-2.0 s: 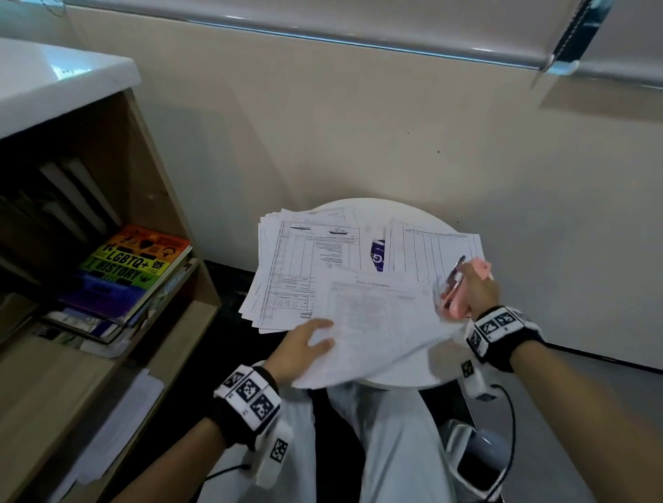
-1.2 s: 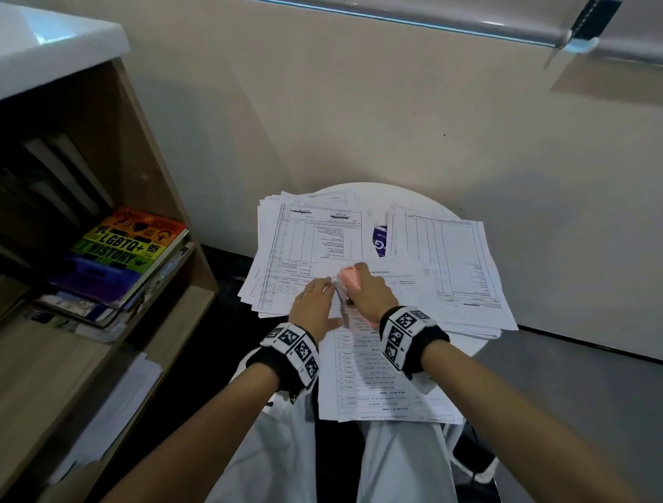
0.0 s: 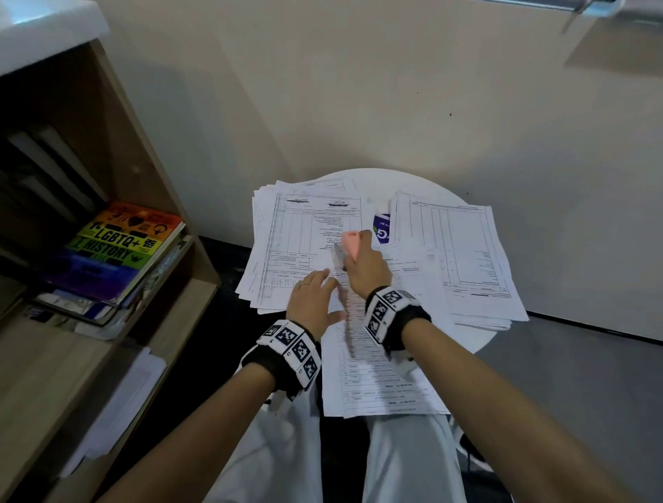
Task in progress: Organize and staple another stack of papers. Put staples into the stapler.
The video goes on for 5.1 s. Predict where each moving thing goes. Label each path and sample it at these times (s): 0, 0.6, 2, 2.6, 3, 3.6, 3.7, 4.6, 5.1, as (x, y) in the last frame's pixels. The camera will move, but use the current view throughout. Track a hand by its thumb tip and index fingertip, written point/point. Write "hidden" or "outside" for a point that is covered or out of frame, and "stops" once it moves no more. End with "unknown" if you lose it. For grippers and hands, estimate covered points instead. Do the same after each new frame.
pink stapler: (350, 250) (411, 267) (423, 237) (498, 329) outside outside outside (436, 297) (437, 299)
left hand: (344, 310)/(337, 280) (397, 306)/(391, 268) (396, 294)/(395, 269) (469, 300)/(469, 301) (566, 396)/(579, 408) (499, 418)/(504, 424) (502, 412)/(510, 422) (367, 317)/(321, 292) (365, 305)/(324, 276)
right hand: (349, 254)/(360, 239) (402, 270)/(416, 258) (418, 241)/(429, 225) (488, 335)/(505, 304) outside outside outside (413, 314)/(424, 304) (413, 315)/(422, 304)

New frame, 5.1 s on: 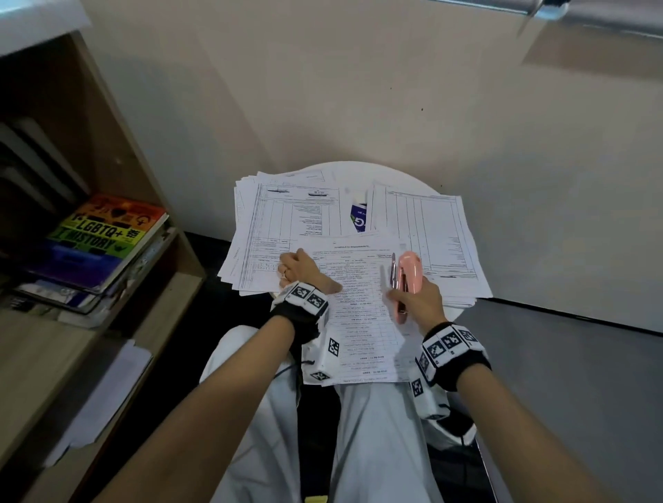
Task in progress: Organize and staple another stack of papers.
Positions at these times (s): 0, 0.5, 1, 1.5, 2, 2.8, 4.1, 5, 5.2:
pink stapler: (408, 280) (409, 281) (409, 281) (424, 263) (438, 258) (428, 242) (527, 112) (351, 126) (354, 127)
set of printed list sheets: (357, 306) (361, 303) (364, 303) (356, 294) (363, 295) (362, 262) (374, 227) (368, 290) (357, 282)
left hand: (342, 286)/(304, 261) (333, 278)/(317, 267) (330, 283)/(332, 271) (318, 255)/(319, 250) (307, 252)/(323, 249) (314, 215)/(305, 198) (316, 165)/(320, 168) (318, 201)/(325, 222) (348, 231)/(345, 212)
right hand: (386, 295)/(396, 285) (387, 294)/(397, 284) (388, 295)/(397, 285) (402, 281)/(409, 264) (412, 272)/(419, 261) (403, 263)/(410, 243) (466, 124)/(501, 114) (333, 102)/(338, 116) (334, 116)/(340, 115)

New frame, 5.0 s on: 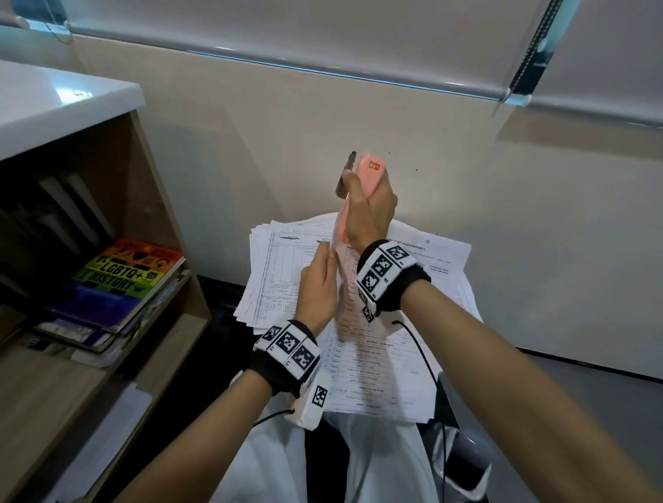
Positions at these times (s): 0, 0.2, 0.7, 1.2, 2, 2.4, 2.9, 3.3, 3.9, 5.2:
pink stapler: (362, 189) (364, 189) (443, 202) (454, 319) (452, 285) (422, 317) (425, 318) (432, 316) (401, 287) (350, 305)
set of printed list sheets: (383, 324) (375, 317) (364, 310) (390, 308) (415, 288) (427, 285) stops
set of purchase order sheets: (287, 275) (287, 275) (287, 275) (287, 275) (311, 278) (315, 275) (324, 281) (344, 325) (377, 363) (373, 366)
left hand: (333, 249)/(339, 267) (360, 275)/(356, 259) (337, 280)/(332, 257) (359, 277)/(349, 261) (294, 300)/(257, 288) (288, 290)/(267, 272) (289, 285)/(271, 286) (311, 322)/(301, 276) (339, 331)/(334, 306) (336, 339)/(335, 303)
right hand: (348, 172)/(350, 180) (348, 181)/(352, 180) (445, 179)/(444, 180) (447, 299)/(433, 302) (435, 280)/(445, 285) (411, 303)/(410, 312) (416, 307)/(416, 314) (426, 304)/(421, 312) (383, 268)/(391, 268) (345, 306)/(359, 304)

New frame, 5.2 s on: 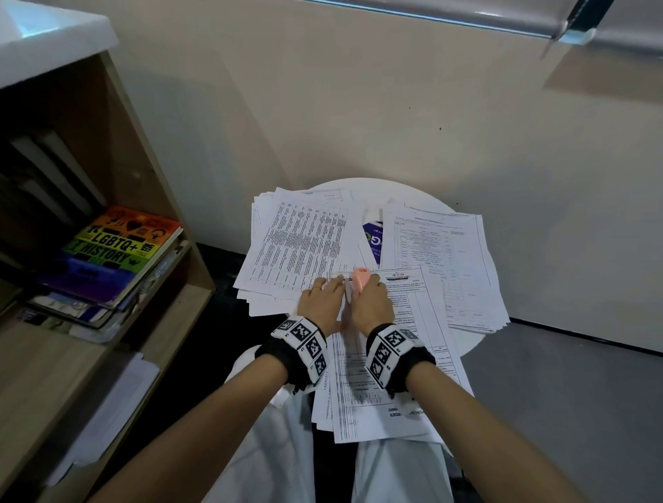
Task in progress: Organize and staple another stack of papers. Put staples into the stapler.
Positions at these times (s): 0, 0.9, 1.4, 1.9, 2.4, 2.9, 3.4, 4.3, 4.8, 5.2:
pink stapler: (360, 284) (370, 264) (414, 289) (410, 281) (414, 260) (446, 292) (549, 378) outside (608, 449) (464, 320)
left hand: (344, 321)/(344, 282) (348, 318)/(346, 282) (398, 315)/(387, 275) (393, 314)/(393, 279) (394, 312)/(395, 280) (430, 294)/(426, 287) (491, 338)/(500, 345) (488, 421)/(489, 421) (553, 353)/(558, 365) (361, 333)/(317, 308)
right hand: (355, 285)/(370, 282) (365, 265)/(380, 263) (409, 290)/(421, 290) (409, 287)/(422, 279) (410, 260)/(423, 258) (442, 294)/(455, 280) (542, 380)/(556, 361) outside (591, 438)/(604, 428) (439, 336)/(450, 327)

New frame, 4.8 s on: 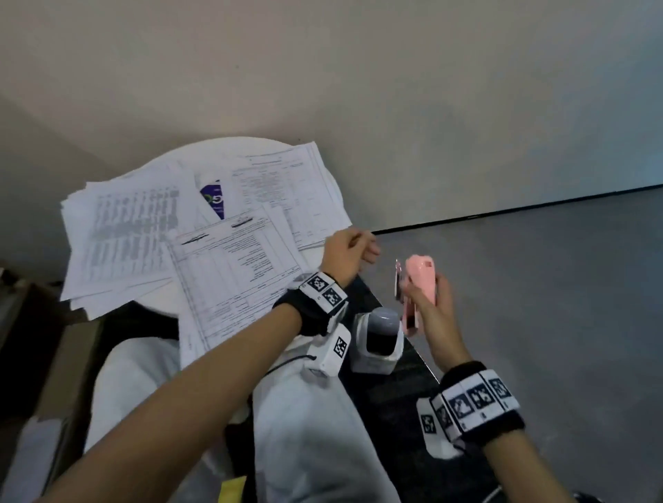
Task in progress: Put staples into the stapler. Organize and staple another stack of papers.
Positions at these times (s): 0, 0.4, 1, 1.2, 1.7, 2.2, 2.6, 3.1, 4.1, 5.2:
pink stapler: (417, 287) (299, 238) (300, 237) (298, 239) (258, 233) (253, 259) (254, 260) (251, 260) (309, 256) (314, 258)
set of purchase order sheets: (238, 278) (245, 289) (249, 283) (250, 283) (246, 291) (236, 315) (238, 314) (237, 314) (247, 298) (251, 293)
left hand: (368, 233)/(376, 242) (214, 289)/(163, 285) (201, 278)/(201, 275) (208, 284)/(200, 270) (193, 273)/(192, 258) (189, 261)/(191, 230) (197, 260)/(193, 252) (204, 259)/(201, 261) (163, 248)/(168, 230) (189, 269)/(193, 248)
right hand: (402, 285)/(414, 274) (283, 260)/(292, 249) (285, 258)/(295, 250) (283, 261)/(294, 250) (254, 255)/(260, 238) (248, 286)/(255, 268) (250, 286)/(257, 269) (251, 287)/(254, 270) (290, 273)/(298, 265) (296, 277)/(300, 270)

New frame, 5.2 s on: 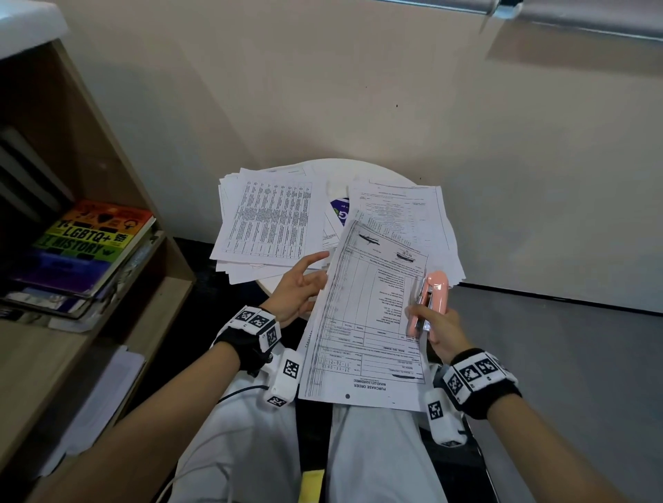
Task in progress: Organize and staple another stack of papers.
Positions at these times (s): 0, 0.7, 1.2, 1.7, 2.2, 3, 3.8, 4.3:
pink stapler: (430, 301) (430, 301) (433, 301) (446, 249) (436, 244) (440, 221) (369, 116) (348, 122)
set of purchase order sheets: (368, 314) (368, 315) (366, 316) (369, 241) (370, 232) (372, 223) (381, 278) (373, 267)
left hand: (328, 277)/(330, 257) (324, 273)/(323, 259) (319, 274)/(325, 273) (332, 213)/(331, 212) (317, 203)/(282, 163) (320, 188)/(324, 176) (322, 200)/(337, 219) (330, 199)/(338, 208)
right hand: (407, 312)/(411, 307) (405, 313)/(410, 309) (407, 314)/(411, 310) (413, 268)/(419, 256) (400, 260)/(412, 239) (400, 240)/(410, 218) (352, 84)/(347, 105) (323, 101)/(322, 127)

